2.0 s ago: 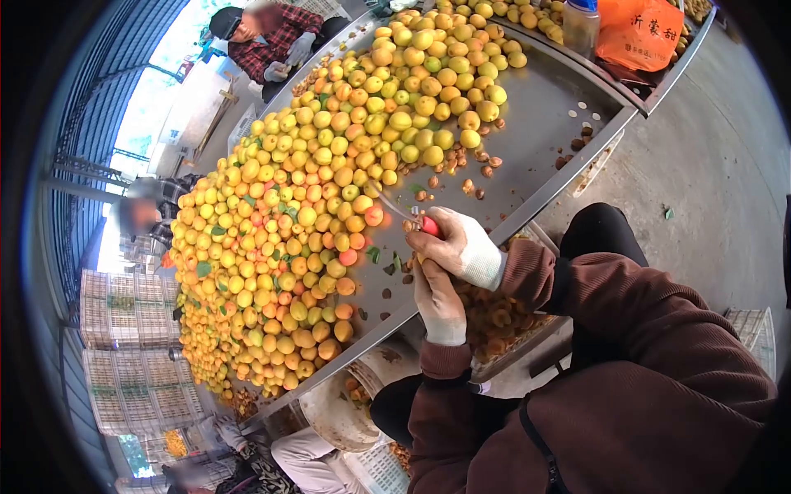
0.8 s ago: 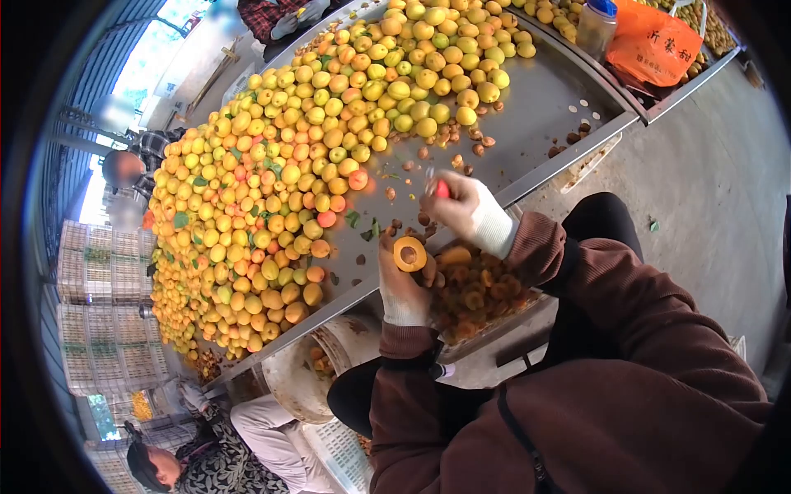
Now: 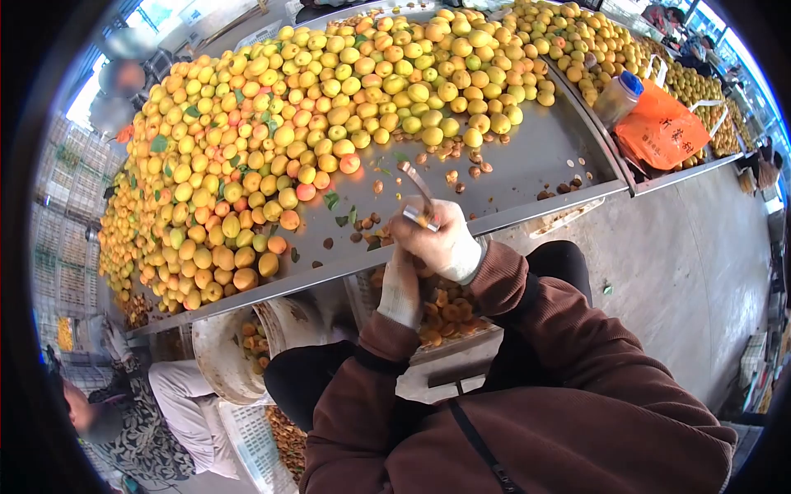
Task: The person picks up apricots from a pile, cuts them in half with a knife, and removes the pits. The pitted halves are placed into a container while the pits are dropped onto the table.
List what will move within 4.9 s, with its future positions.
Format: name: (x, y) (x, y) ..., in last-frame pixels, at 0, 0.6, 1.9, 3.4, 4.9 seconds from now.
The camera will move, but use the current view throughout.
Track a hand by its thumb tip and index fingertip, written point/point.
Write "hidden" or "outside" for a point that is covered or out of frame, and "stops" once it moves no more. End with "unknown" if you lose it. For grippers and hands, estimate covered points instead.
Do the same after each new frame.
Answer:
red-handled curved knife: (424, 198) (462, 167) (448, 149) (398, 224) (415, 222)
red-blushed apricot: (350, 163) (350, 163) (350, 163) (387, 221) (360, 229)
left hand: (437, 265)/(422, 232) (400, 226)/(420, 236) (361, 171)/(349, 164) (380, 222)/(381, 203) (342, 232)/(362, 222)
right hand: (398, 226)/(404, 233) (441, 168)/(451, 192) (441, 156)/(438, 172) (402, 247)/(402, 237) (407, 245)/(422, 230)

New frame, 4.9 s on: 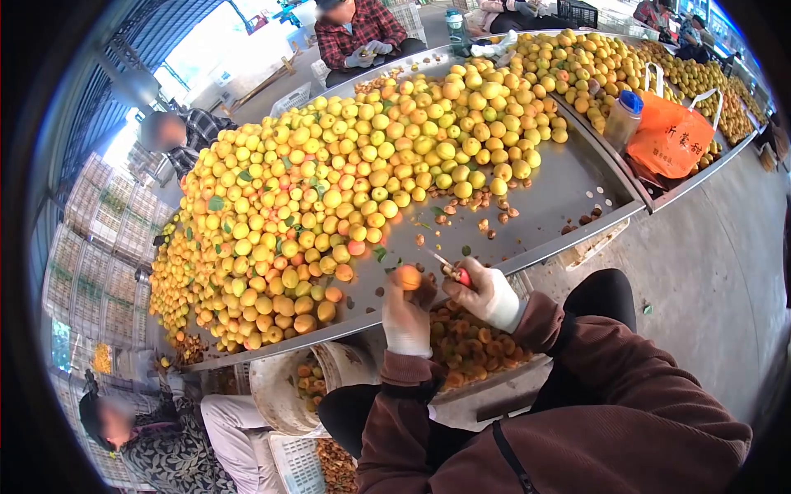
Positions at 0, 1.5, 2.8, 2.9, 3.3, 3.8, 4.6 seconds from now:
red-handled curved knife: (450, 268) (456, 269) (455, 273) (456, 269) (523, 172) (539, 129) (515, 131)
red-blushed apricot: (407, 278) (434, 310) hidden hidden hidden hidden hidden
heap of yellow apricots: (358, 173) (358, 173) (358, 173) (358, 173) (358, 173) (380, 199) (410, 201)
left hand: (390, 281)/(407, 271) (420, 289)/(445, 288) (354, 293)/(363, 293) (336, 293)/(336, 290) (317, 280)/(293, 282) (307, 228)/(294, 227) (316, 203)/(314, 198)
right hand: (444, 288)/(457, 274) (450, 296)/(450, 281) (457, 292)/(462, 276) (457, 289)/(465, 278) (523, 184)/(519, 177) (539, 136)/(540, 127) (510, 140)/(512, 136)

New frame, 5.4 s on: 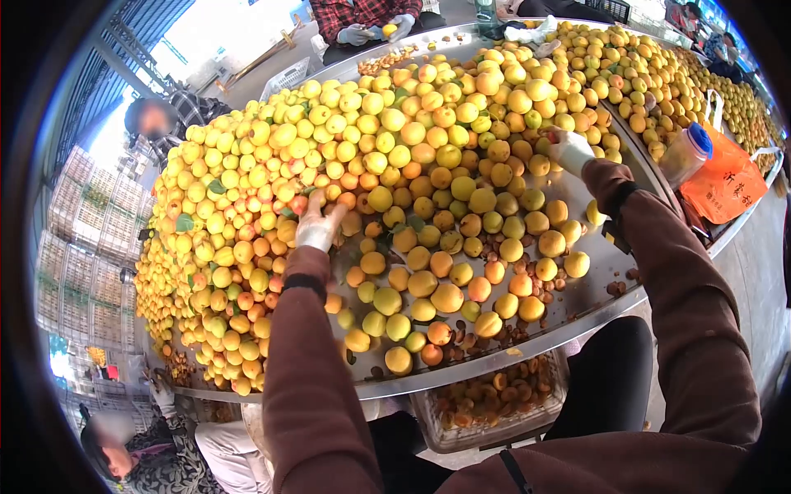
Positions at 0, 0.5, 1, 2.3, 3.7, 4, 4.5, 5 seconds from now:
red-handled curved knife: (548, 136) (530, 155) (513, 157) (522, 368) (495, 407) (475, 398) (495, 401) (527, 367)
orange-pink apricot: hidden hidden hidden (474, 344) (493, 428) (465, 402) (466, 409) (496, 411)
heap of yellow apricots: (445, 235) (449, 242) (442, 246) (455, 257) stops
left hand: (345, 206)/(318, 189) (387, 215)/(376, 208) (380, 224)/(362, 211) (451, 348)/(463, 327) (489, 443)/(494, 407) (444, 413)/(471, 381) (439, 408)/(473, 391) (484, 419)/(491, 396)
right hand: (549, 142)/(547, 133) (533, 170)/(525, 152) (520, 168)/(513, 150) (527, 395)/(510, 388) (501, 433)/(496, 412) (477, 419)/(480, 389) (481, 432)/(495, 392) (519, 391)/(503, 390)

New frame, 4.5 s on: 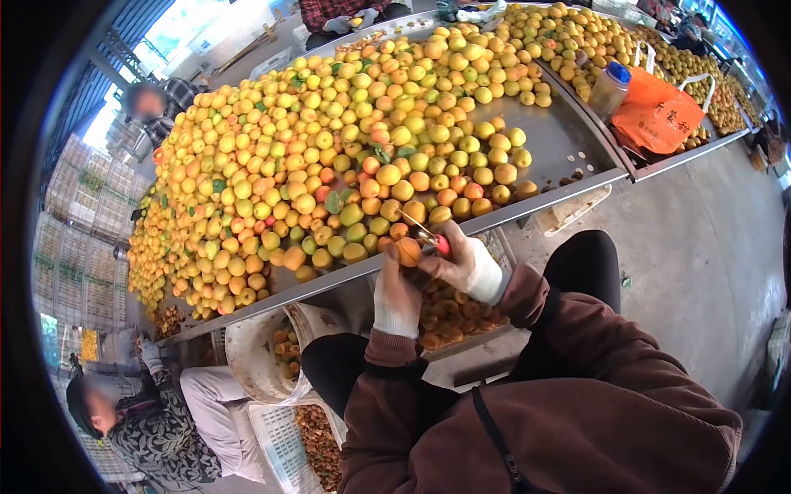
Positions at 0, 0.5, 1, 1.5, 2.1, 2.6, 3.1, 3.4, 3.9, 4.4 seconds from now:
red-handled curved knife: (429, 236) (455, 215) (444, 224) (447, 221) (444, 218) (443, 218) (477, 210) (470, 214) (464, 206) (432, 229)
orange-pink apricot: (408, 252) (436, 259) (423, 252) (435, 254) (429, 250) (435, 247) (458, 236) hidden hidden hidden
large yellow-orange apricot: hidden hidden hidden hidden hidden hidden hidden hidden (430, 206) (421, 244)
left hand: (384, 245)/(413, 238) (426, 264)/(430, 246) (418, 269)/(416, 235) (427, 267)/(427, 241) (424, 256)/(423, 234) (439, 255)/(438, 237) (416, 220)/(411, 214) (426, 222)/(408, 198) (424, 201)/(427, 198) (408, 244)/(421, 234)
right hand: (420, 264)/(429, 232) (451, 235)/(440, 242) (438, 254)/(443, 240) (445, 254)/(436, 239) (445, 247)/(433, 239) (434, 242)/(432, 239) (464, 233)/(458, 225) (462, 235)/(470, 238) (467, 228)/(460, 227) (444, 247)/(436, 252)

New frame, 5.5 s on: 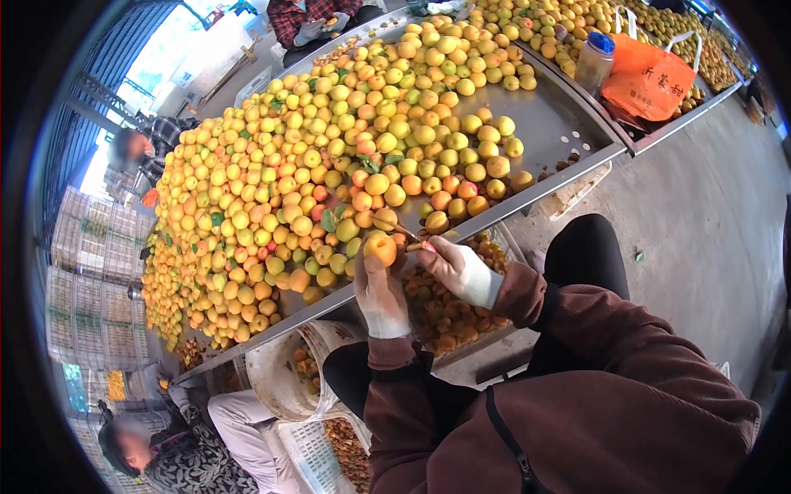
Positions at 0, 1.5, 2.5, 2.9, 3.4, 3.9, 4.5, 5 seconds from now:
red-handled curved knife: (413, 238) (418, 257) (413, 222) (430, 221) (456, 207) (445, 225) (429, 226) (477, 183)
large yellow-orange apricot: (379, 249) (397, 247) (428, 264) (430, 269) (433, 275) (440, 263) (428, 272) (443, 267)
left hand: (367, 256)/(373, 237) (379, 249)/(396, 232) (399, 249)/(420, 231) (432, 252)/(427, 248) (395, 269)/(423, 267) (425, 266)/(434, 261) (404, 265)/(423, 264) (422, 258)/(440, 254)
right hand: (420, 255)/(423, 253) (420, 275)/(426, 261) (422, 247)/(439, 235) (434, 239)/(438, 238) (448, 231)/(441, 228) (428, 238)/(426, 237) (422, 245)/(424, 242) (441, 201)/(445, 217)

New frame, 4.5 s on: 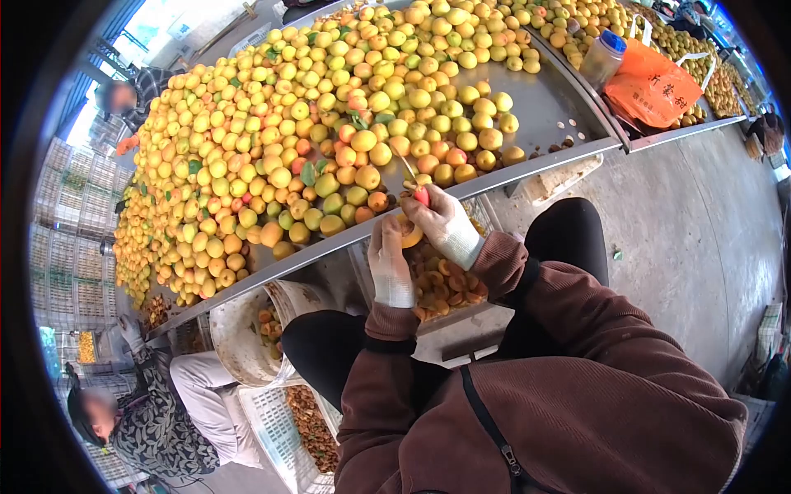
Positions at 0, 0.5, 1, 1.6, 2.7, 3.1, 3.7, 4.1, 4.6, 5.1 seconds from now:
red-handled curved knife: (415, 184) (475, 142) (476, 146) (397, 223) (400, 208) (426, 144) (394, 187) (405, 168) (384, 192) (388, 202)
large yellow-orange apricot: (409, 232) (426, 228) (424, 222) (402, 235) (404, 225) (404, 211) hidden hidden hidden hidden
yellow apricot: hidden hidden hidden (416, 185) (416, 185) (416, 185) (405, 189) (397, 192) (365, 199) (371, 197)
left hand: (385, 221)/(404, 224) (405, 216)/(423, 215) (396, 207)/(416, 205) (376, 210)/(398, 207) (371, 193)/(397, 197) (375, 190)/(400, 196) (404, 206)/(408, 209) (386, 197)/(383, 182) (342, 200)/(378, 181) (345, 205)/(377, 187)
right hand: (406, 202)/(408, 201) (435, 155)/(436, 172) (449, 146)/(461, 171) (409, 242)/(401, 212) (406, 224)/(407, 203) (416, 157)/(431, 156) (405, 194)/(414, 176) (396, 181)/(411, 180) (394, 211)/(391, 217) (394, 218)/(397, 217)

